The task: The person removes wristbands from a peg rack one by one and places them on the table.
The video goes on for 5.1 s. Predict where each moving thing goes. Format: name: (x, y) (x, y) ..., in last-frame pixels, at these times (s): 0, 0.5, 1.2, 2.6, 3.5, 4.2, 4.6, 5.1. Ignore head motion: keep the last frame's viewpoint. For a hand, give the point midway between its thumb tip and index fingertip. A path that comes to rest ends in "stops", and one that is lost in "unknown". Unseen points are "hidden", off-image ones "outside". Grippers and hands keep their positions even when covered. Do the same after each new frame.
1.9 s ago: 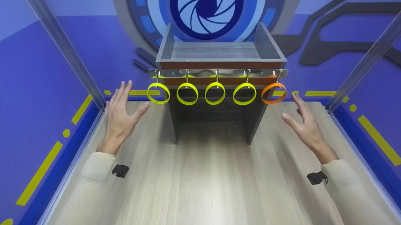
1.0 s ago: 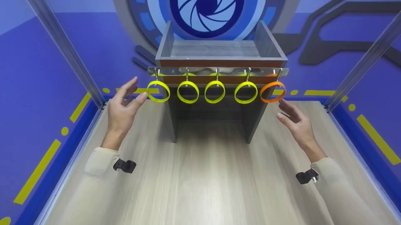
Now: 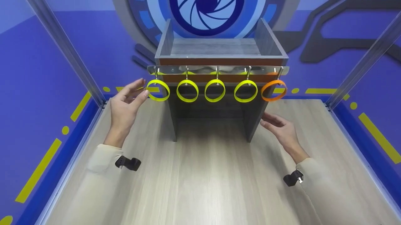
yellow wristband: (158, 91) (158, 91) (157, 91) (142, 98) (154, 131) (162, 141) (163, 142) (165, 144)
left hand: (149, 89) (151, 91) (153, 92) (134, 99) (148, 132) (157, 140) (158, 143) (159, 147)

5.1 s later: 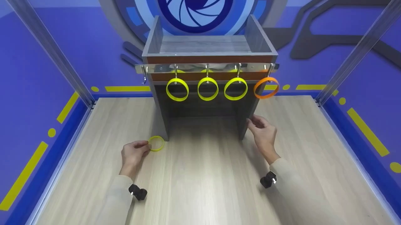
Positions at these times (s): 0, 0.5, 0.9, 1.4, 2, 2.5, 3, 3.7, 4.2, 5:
yellow wristband: (177, 89) (177, 89) (177, 89) (177, 89) (178, 90) (175, 85) (165, 94) (149, 121) (138, 132) (139, 143)
left hand: (151, 147) (154, 135) (163, 122) (169, 105) (173, 100) (169, 95) (159, 101) (144, 127) (134, 137) (134, 147)

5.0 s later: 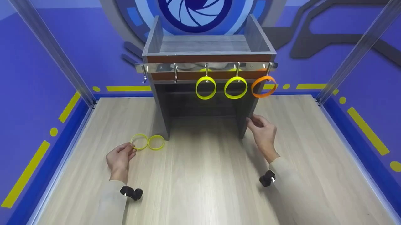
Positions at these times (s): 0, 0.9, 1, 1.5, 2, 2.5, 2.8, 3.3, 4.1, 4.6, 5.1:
left hand: (134, 146) (136, 148) (136, 148) (138, 134) (154, 117) (171, 109) (181, 105) (192, 99) (201, 95) (201, 93) (198, 93)

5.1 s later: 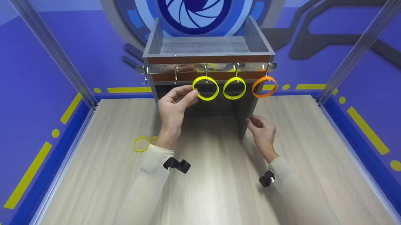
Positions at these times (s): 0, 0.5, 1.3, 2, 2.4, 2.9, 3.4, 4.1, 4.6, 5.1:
yellow wristband: (206, 88) (201, 94) (182, 112) (150, 125) (140, 131) (131, 135) (124, 139) (124, 144) stops
left hand: (198, 93) (193, 99) (176, 117) (146, 131) (136, 136) (127, 141) (122, 144) (121, 149) stops

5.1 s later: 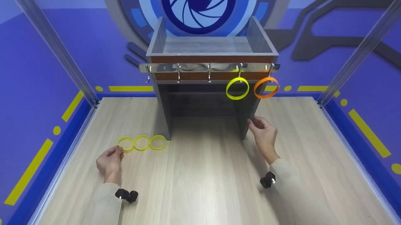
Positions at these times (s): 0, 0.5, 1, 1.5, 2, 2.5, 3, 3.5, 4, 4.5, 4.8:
left hand: (123, 149) (130, 138) (145, 125) (169, 116) (190, 107) (206, 103) (219, 99) (224, 96) (231, 96) (231, 94) (231, 93)

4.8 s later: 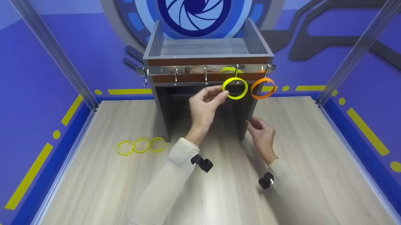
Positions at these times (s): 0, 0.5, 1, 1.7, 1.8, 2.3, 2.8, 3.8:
yellow wristband: (235, 88) (234, 90) (225, 95) (188, 104) (184, 106) (169, 120) (161, 134) (158, 154)
left hand: (228, 94) (226, 95) (217, 101) (181, 110) (178, 112) (164, 125) (155, 138) (152, 156)

